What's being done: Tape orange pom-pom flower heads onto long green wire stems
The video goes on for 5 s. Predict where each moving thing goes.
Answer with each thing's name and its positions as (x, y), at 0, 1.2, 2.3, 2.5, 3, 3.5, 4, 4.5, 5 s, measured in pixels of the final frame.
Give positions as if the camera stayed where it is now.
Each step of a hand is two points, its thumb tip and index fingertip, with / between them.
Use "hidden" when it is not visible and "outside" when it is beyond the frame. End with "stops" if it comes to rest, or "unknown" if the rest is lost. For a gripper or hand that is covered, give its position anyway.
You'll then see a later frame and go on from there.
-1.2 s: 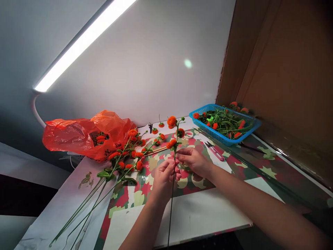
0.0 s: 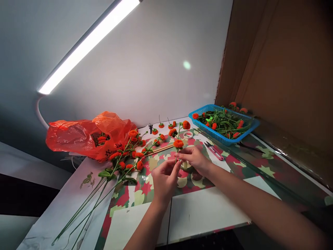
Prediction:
long green wire stem with orange flowers: (174, 172) (171, 171) (172, 173) (177, 172) (175, 170) (181, 173) (186, 169) (184, 172) (181, 171)
roll of green floral tape: (186, 166) (183, 166) (184, 165) (184, 167) (183, 168) (174, 173) stops
left hand: (181, 163)/(181, 164) (174, 159)/(176, 165) (176, 163)/(177, 166) (177, 163)/(180, 168) (176, 163)/(179, 169) (171, 153)/(168, 141) (171, 151)/(168, 144) (170, 153)/(170, 148) (172, 156)/(168, 151)
right hand: (175, 155)/(175, 158) (176, 158)/(174, 163) (175, 158)/(177, 160) (175, 160)/(177, 164) (176, 159)/(177, 164) (176, 163)/(178, 167) (177, 158)/(178, 162) stops

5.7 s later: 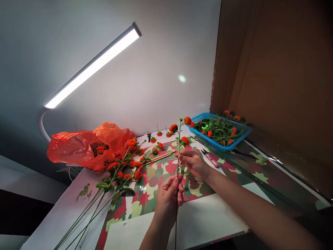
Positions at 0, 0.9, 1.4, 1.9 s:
long green wire stem with orange flowers: (178, 176) (181, 181) (181, 183) (177, 181)
left hand: (179, 178)/(182, 179) (185, 182)/(188, 183) (184, 188)/(188, 190) (181, 179)/(183, 180)
right hand: (179, 157)/(178, 158) (176, 162)/(174, 162) (177, 166)/(178, 166) (177, 163)/(174, 163)

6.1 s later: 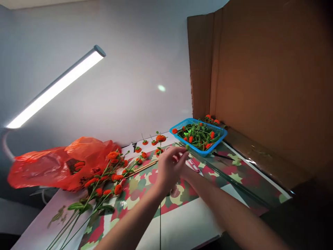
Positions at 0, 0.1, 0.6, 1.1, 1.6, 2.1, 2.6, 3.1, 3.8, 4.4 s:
long green wire stem with orange flowers: hidden (160, 187) (156, 191) (154, 193) (155, 193) (153, 193) (153, 193) (148, 192) (149, 190) (152, 190)
roll of green floral tape: hidden (165, 185) (160, 186) (161, 186) (163, 186) (162, 187) (163, 186) (160, 187) (160, 191) (162, 191)
small green bud sprig: (187, 148) (152, 161) (151, 168) (152, 166) (153, 166) (152, 166) (152, 166) (151, 167) (154, 166) (155, 163)
left hand: (186, 152)/(186, 151) (156, 166)/(154, 163) (153, 174)/(152, 175) (153, 174)/(153, 170) (156, 175)/(155, 170) (155, 174)/(153, 167) (155, 174)/(154, 170) (152, 176)/(152, 172) (156, 175)/(156, 180) (157, 176)/(157, 175)

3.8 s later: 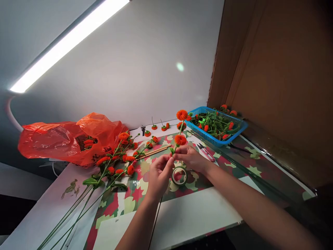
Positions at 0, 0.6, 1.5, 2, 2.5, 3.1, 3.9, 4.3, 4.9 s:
long green wire stem with orange flowers: (168, 174) (170, 174) (170, 174) (165, 173) (171, 172) (175, 173) (175, 174) (179, 173) (180, 174)
left hand: (175, 159)/(174, 164) (175, 160)/(174, 159) (175, 159)/(175, 160) (170, 156)/(171, 162) (176, 160)/(178, 163) (177, 161)/(179, 164) (177, 165)/(178, 167) (180, 164)/(181, 169) (181, 169)/(184, 173)

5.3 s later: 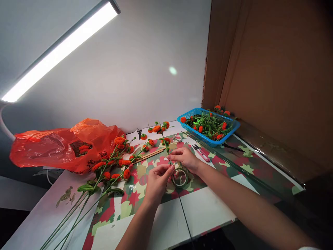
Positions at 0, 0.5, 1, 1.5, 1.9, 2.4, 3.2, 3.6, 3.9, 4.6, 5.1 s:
long green wire stem with orange flowers: (174, 176) (172, 174) (171, 169) (173, 166) (175, 172) (174, 172) (184, 171) (181, 169) (178, 170) (175, 172) (173, 171)
roll of green floral tape: (180, 178) (178, 178) (179, 173) (181, 171) (182, 170) (181, 171) (179, 167) (185, 178) (185, 179) (187, 176) (187, 176)
orange pom-pom flower head: (144, 137) (144, 137) (143, 126) (143, 115) (159, 150) (157, 146) (154, 140) (154, 139) hidden hidden hidden
left hand: (175, 167)/(175, 170) (174, 166)/(177, 167) (147, 125)/(147, 127) (145, 126)/(145, 129) (167, 160)/(169, 162) (174, 144)/(175, 149) (167, 143)/(168, 148) (167, 145)/(169, 151) (167, 146)/(170, 150) (165, 149)/(169, 149) (166, 150)/(170, 150)
right hand: (167, 158)/(169, 158) (170, 155)/(170, 155) (170, 151)/(173, 153) (172, 148)/(175, 150) (171, 149)/(175, 150) (171, 150)/(172, 152) (170, 149)/(171, 153) (169, 152)/(170, 156) (169, 151)/(171, 158) (167, 155)/(168, 161) (166, 154)/(167, 160)

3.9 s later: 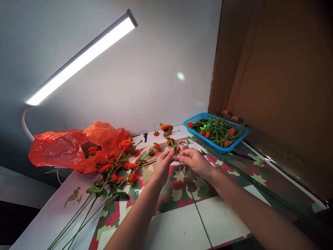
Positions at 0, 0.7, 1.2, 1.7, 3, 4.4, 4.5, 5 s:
long green wire stem with orange flowers: (185, 176) (182, 178) (180, 178) (182, 179) (181, 181) (180, 183) stops
left hand: (175, 151)/(177, 155) (172, 154)/(176, 154) (173, 155)/(177, 155) (173, 156)/(177, 156) (176, 163)/(176, 165) (178, 166)/(176, 166) stops
right hand: (177, 156)/(178, 163) (174, 160)/(175, 166) (174, 160)/(174, 166) (174, 161)/(173, 164) (176, 160)/(177, 165) (174, 160)/(177, 164) stops

